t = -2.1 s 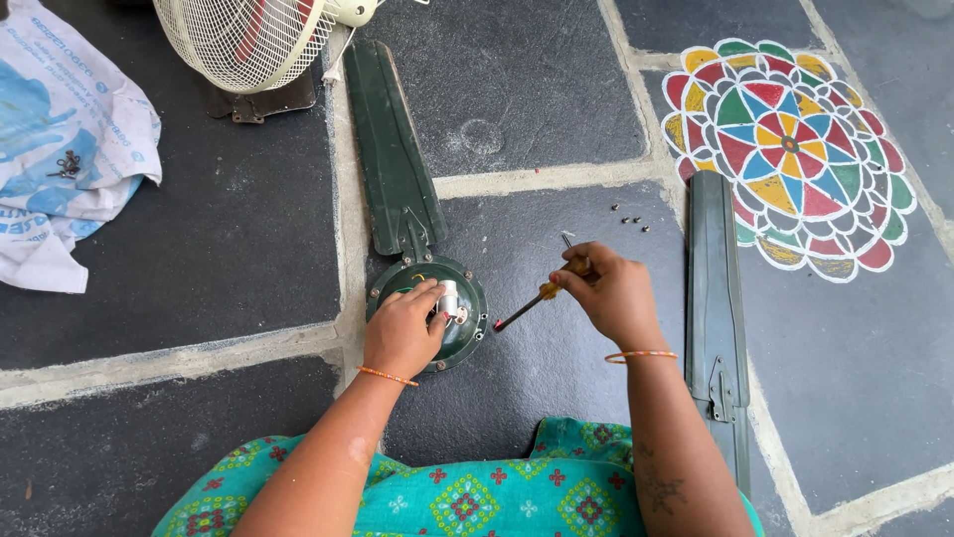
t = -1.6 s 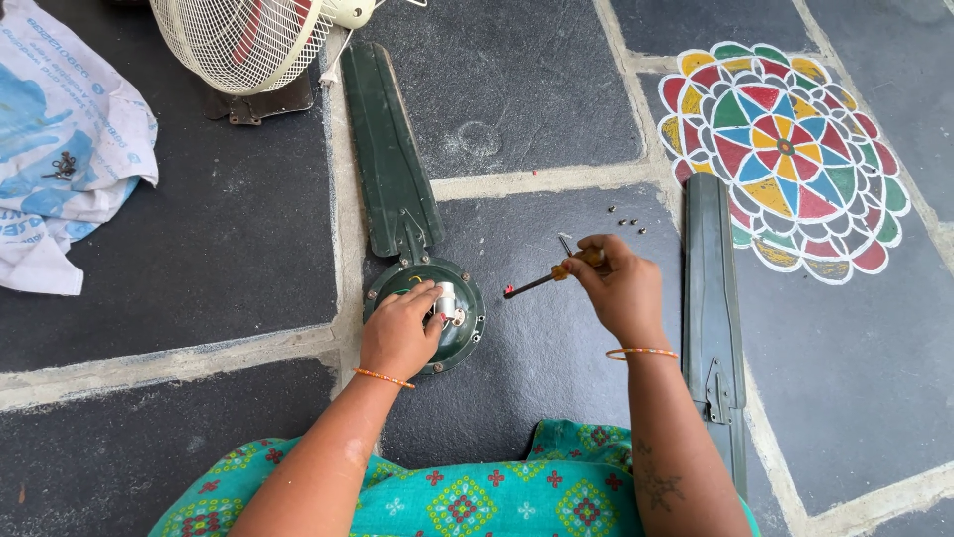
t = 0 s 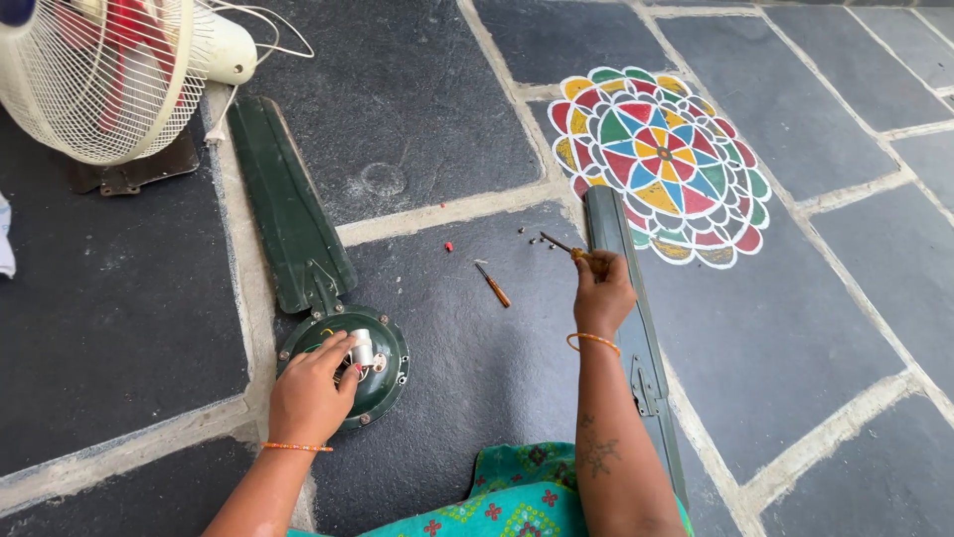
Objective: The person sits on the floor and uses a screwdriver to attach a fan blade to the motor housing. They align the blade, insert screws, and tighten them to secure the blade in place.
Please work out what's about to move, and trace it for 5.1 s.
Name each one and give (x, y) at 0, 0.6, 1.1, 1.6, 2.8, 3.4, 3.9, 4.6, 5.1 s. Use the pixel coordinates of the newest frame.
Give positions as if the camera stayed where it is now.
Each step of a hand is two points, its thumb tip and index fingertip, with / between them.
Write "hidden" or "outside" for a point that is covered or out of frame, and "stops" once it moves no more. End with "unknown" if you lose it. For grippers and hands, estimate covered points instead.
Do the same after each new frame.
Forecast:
yellow-handled screwdriver: (577, 255) (565, 257) (561, 263) (526, 267) (556, 260) (553, 261) (540, 269) (517, 283) (499, 300)
small orange screwdriver: (493, 285) (493, 285) (493, 285) (471, 288) (485, 277) stops
small metal screw: (532, 242) (532, 242) (532, 242) (532, 242) (520, 259) (519, 260) (505, 276) (480, 300) (468, 324)
right hand: (581, 260)/(596, 257) (569, 263)/(584, 260) (574, 252)/(591, 250) (549, 256)/(566, 254) (564, 262)/(578, 258) (560, 262)/(576, 257) (552, 269)/(566, 261) (532, 278)/(544, 266) (514, 291)/(528, 278)

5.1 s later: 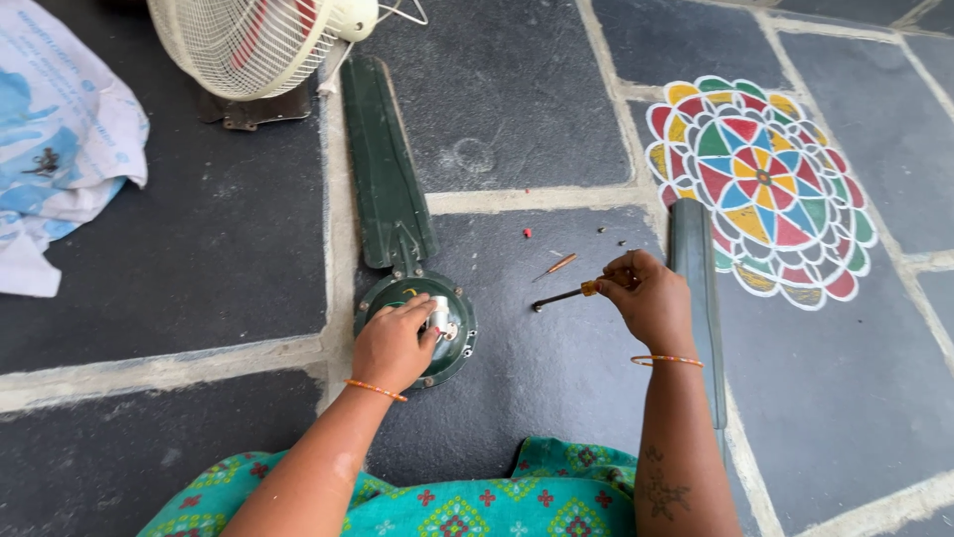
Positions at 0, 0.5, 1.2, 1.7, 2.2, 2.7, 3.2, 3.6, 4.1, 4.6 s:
yellow-handled screwdriver: (586, 289) (597, 288) (580, 261) (513, 282) (494, 301) stops
left hand: (433, 332)/(432, 304) (433, 332)/(435, 304) (433, 326)/(427, 289) (410, 308)/(346, 281) (418, 313)/(353, 294) (410, 307)/(357, 294) (403, 303)/(357, 280) (399, 302)/(354, 285) (409, 304)/(361, 269) (420, 298)/(384, 259)
right hand: (598, 284)/(613, 274) (607, 285)/(623, 274) (609, 264)/(622, 259) (525, 305)/(534, 301) (490, 343)/(493, 302) (464, 378)/(470, 296) (463, 367)/(477, 291) (520, 327)/(547, 269) (571, 360)/(582, 333) (589, 297)/(607, 273)

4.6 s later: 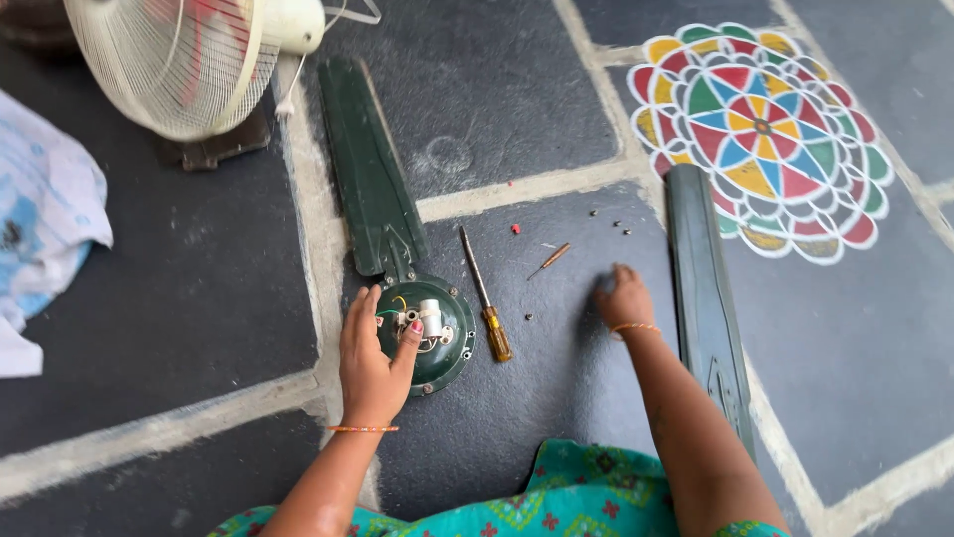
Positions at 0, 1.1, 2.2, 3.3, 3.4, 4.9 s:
bunch of small metal screws: (614, 224) (602, 218) hidden hidden hidden (318, 356)
left hand: (416, 324)/(374, 287) (432, 316)/(399, 285) (425, 315)/(384, 283) (388, 331)/(405, 279) (392, 331)/(410, 279) (383, 324)/(413, 276)
right hand: (600, 291)/(616, 263) (607, 219)/(601, 217) (554, 347)/(547, 342) (320, 357)/(306, 348) (318, 359)/(304, 348) (338, 352)/(320, 335)

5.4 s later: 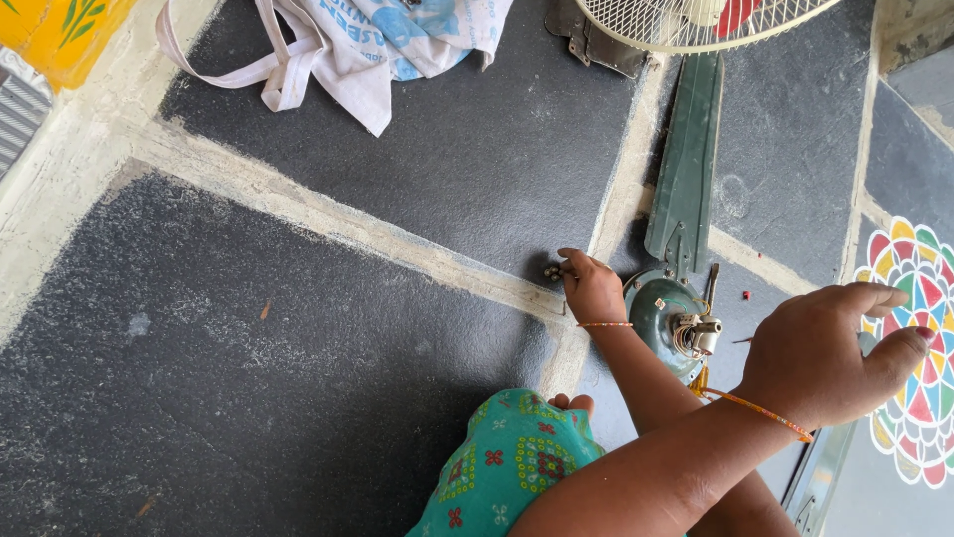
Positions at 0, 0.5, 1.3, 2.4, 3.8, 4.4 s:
dark green fan blade: (824, 453) (824, 453) (824, 453) (810, 444) (789, 433) (802, 411)
left hand: (925, 341)/(891, 311) (925, 343)/(892, 312) (879, 317)/(849, 287) (621, 293)/(581, 249) (621, 327)/(590, 258) (598, 354)/(614, 271)
right hand: (568, 274)/(561, 252) (570, 276)/(563, 259) (634, 315)/(635, 305) (774, 482)/(807, 481) (744, 488)/(786, 510) (799, 467)/(791, 465)

